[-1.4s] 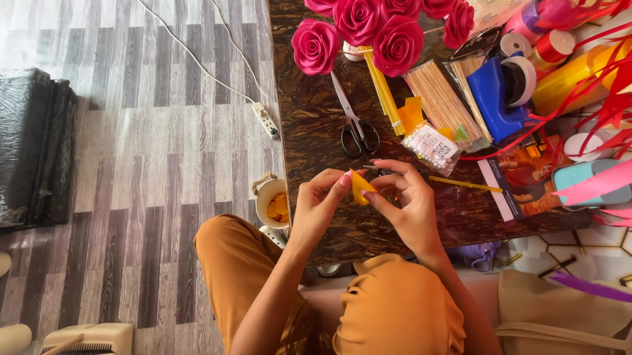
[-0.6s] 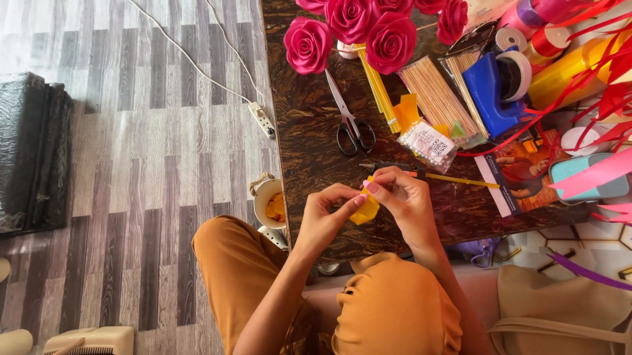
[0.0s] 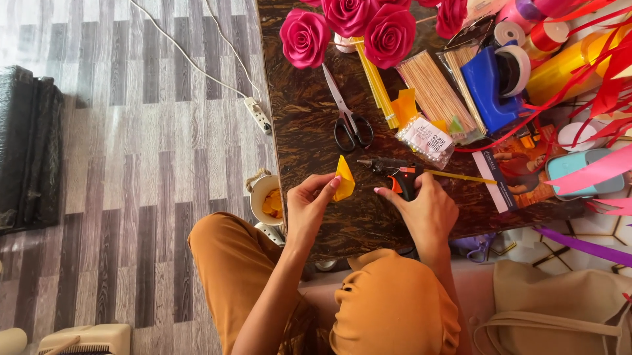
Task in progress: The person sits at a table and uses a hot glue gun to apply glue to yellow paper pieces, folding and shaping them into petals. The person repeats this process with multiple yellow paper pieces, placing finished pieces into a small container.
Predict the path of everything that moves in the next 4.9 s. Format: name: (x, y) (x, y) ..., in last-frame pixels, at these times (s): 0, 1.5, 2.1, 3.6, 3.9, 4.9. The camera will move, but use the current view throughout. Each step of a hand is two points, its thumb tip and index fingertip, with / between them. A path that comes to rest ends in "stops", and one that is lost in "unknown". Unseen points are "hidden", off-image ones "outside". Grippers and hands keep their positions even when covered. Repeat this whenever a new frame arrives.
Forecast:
folded yellow petal: (343, 179) (353, 177) (354, 176) (351, 183) (367, 175) (378, 184)
black hot glue gun: (397, 172) (407, 172) (408, 173) (403, 173) (401, 181) (405, 184)
left hand: (340, 180)/(341, 176) (349, 178)/(349, 168) (350, 179)/(350, 169) (345, 184)/(347, 176) (362, 178)/(362, 165) (373, 177)/(379, 173)
right hand: (382, 190)/(417, 191) (403, 182)/(420, 192) (405, 184)/(421, 197) (391, 189)/(420, 185) (386, 201)/(418, 191) (388, 181)/(390, 155)

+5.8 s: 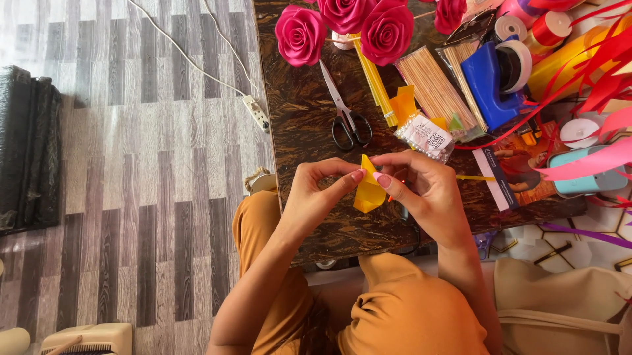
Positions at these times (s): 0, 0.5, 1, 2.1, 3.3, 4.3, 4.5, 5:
folded yellow petal: (368, 187) (369, 194) (365, 193) (359, 190) (362, 191) (364, 186) (359, 174) (288, 133)
left hand: (363, 175)/(369, 174) (363, 181)/(372, 178) (355, 170)/(364, 170) (355, 173)/(362, 167) (366, 180)/(366, 179) (367, 177)/(364, 176) (361, 164)/(359, 164) (281, 134)/(282, 129)
right hand: (377, 177)/(373, 160) (375, 178)/(372, 167) (371, 173)/(370, 164) (368, 170)/(364, 163) (369, 170)/(370, 167) (369, 167)/(369, 168) (382, 163)/(378, 162) outside

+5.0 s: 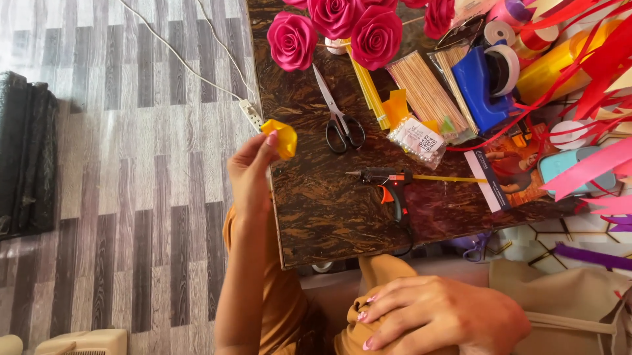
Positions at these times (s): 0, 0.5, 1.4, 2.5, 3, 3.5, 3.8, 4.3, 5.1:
folded yellow petal: (280, 138) (256, 181) hidden hidden hidden hidden hidden hidden hidden
black hot glue gun: (391, 182) (391, 182) (391, 182) (391, 182) (391, 182) (391, 182) (391, 183) (417, 177) (447, 169)
yellow paper strip: (397, 104) (397, 104) (397, 104) (397, 104) (404, 80) (346, 156) (343, 154) (337, 160) (347, 165)
left hand: (273, 139)/(275, 134) (255, 179)/(254, 178) (240, 209)/(228, 205) (232, 218)/(234, 221) (351, 212)/(350, 190) (359, 159)/(370, 176) (357, 158)/(367, 169) (356, 161)/(361, 162) (357, 170)/(357, 171)
right hand: outside (411, 354)/outside (430, 345)/outside (405, 92)/(400, 74) (422, 80)/(433, 77) (425, 155)/(442, 171) (370, 193)/(411, 189) (408, 186)/(420, 188) (439, 180)/(456, 187)

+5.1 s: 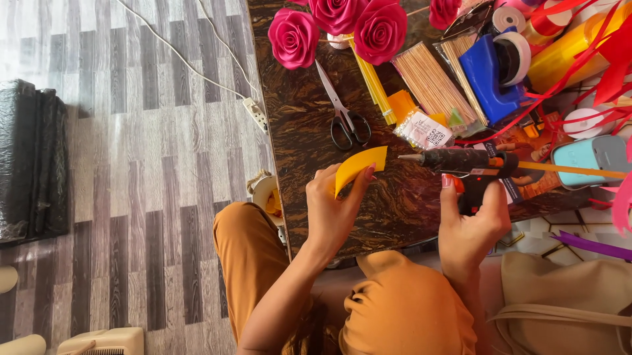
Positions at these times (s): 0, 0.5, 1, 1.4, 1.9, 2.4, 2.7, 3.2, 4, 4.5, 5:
black hot glue gun: (462, 166) (454, 163) (457, 164) (454, 163) (428, 153) (405, 165) (389, 165) stops
yellow paper strip: (358, 165) (363, 168) (365, 170) (368, 178) (359, 174) (349, 170) (349, 172) (351, 179) (343, 182) (340, 182) (351, 186)
left hand: (369, 170)/(369, 171) (370, 175)/(370, 177) (372, 178)/(373, 180) (375, 180)/(376, 178) (377, 184)/(377, 179) (368, 175)/(372, 176) (370, 177)/(373, 175) (383, 182)/(387, 182) (372, 179)/(377, 176) (373, 179)/(381, 175) (379, 187)/(384, 183)
right hand: (453, 177)/(471, 185) (444, 168)/(463, 180) (445, 172)/(464, 182) (442, 172)/(460, 184) (410, 167)/(437, 168) (402, 179)/(426, 172) (408, 179)/(408, 165) (387, 175)/(390, 164) (384, 180)/(375, 172) (387, 182)/(374, 174) (385, 185)/(382, 177)

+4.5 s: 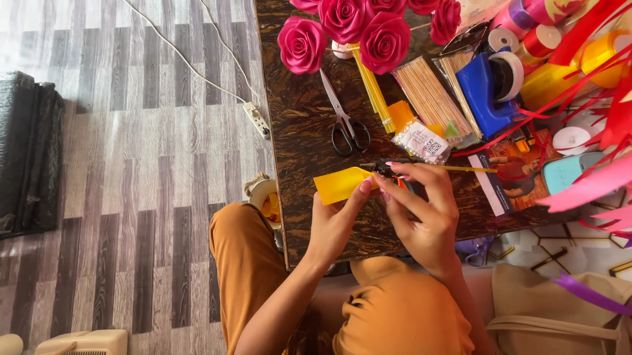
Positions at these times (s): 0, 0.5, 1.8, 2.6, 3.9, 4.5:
black hot glue gun: (389, 169) (389, 169) (389, 169) (389, 169) (435, 175) (420, 177)
yellow paper strip: (343, 183) (352, 189) (361, 186) (349, 183) (334, 177) (339, 179)
left hand: (375, 181)/(383, 179) (380, 190)/(384, 187) (390, 210)/(389, 204) (368, 189)/(368, 193) (350, 179)/(355, 193) (358, 180)/(364, 193)
right hand: (389, 185)/(377, 176) (385, 189)/(383, 181) (394, 184)/(393, 180) (404, 173)/(409, 162) (423, 185)/(437, 188) (417, 189)/(433, 197)

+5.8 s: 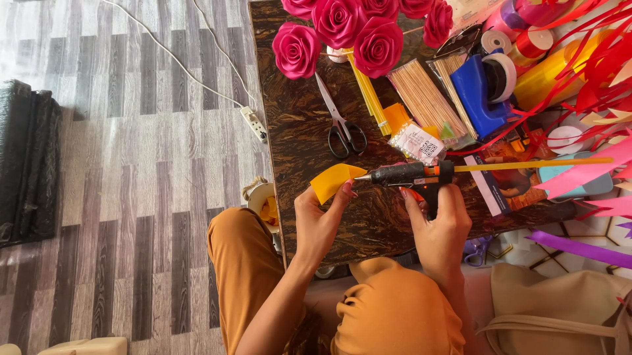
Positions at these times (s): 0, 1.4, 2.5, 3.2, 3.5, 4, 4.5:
black hot glue gun: (413, 178) (394, 191) stops
yellow paper strip: (335, 180) (326, 174) (356, 179) (355, 175) (357, 177) (355, 178) (348, 181)
left hand: (350, 184)/(355, 188) (340, 181)/(347, 195) (351, 198)/(361, 208) (360, 212)/(367, 205) (363, 213)/(368, 207) (364, 217)/(369, 207) (364, 220)/(369, 210)
right hand: (404, 189)/(427, 203) (385, 207)/(411, 202) (380, 206)/(376, 211) (377, 205)/(375, 209) (375, 207)/(377, 203) stops

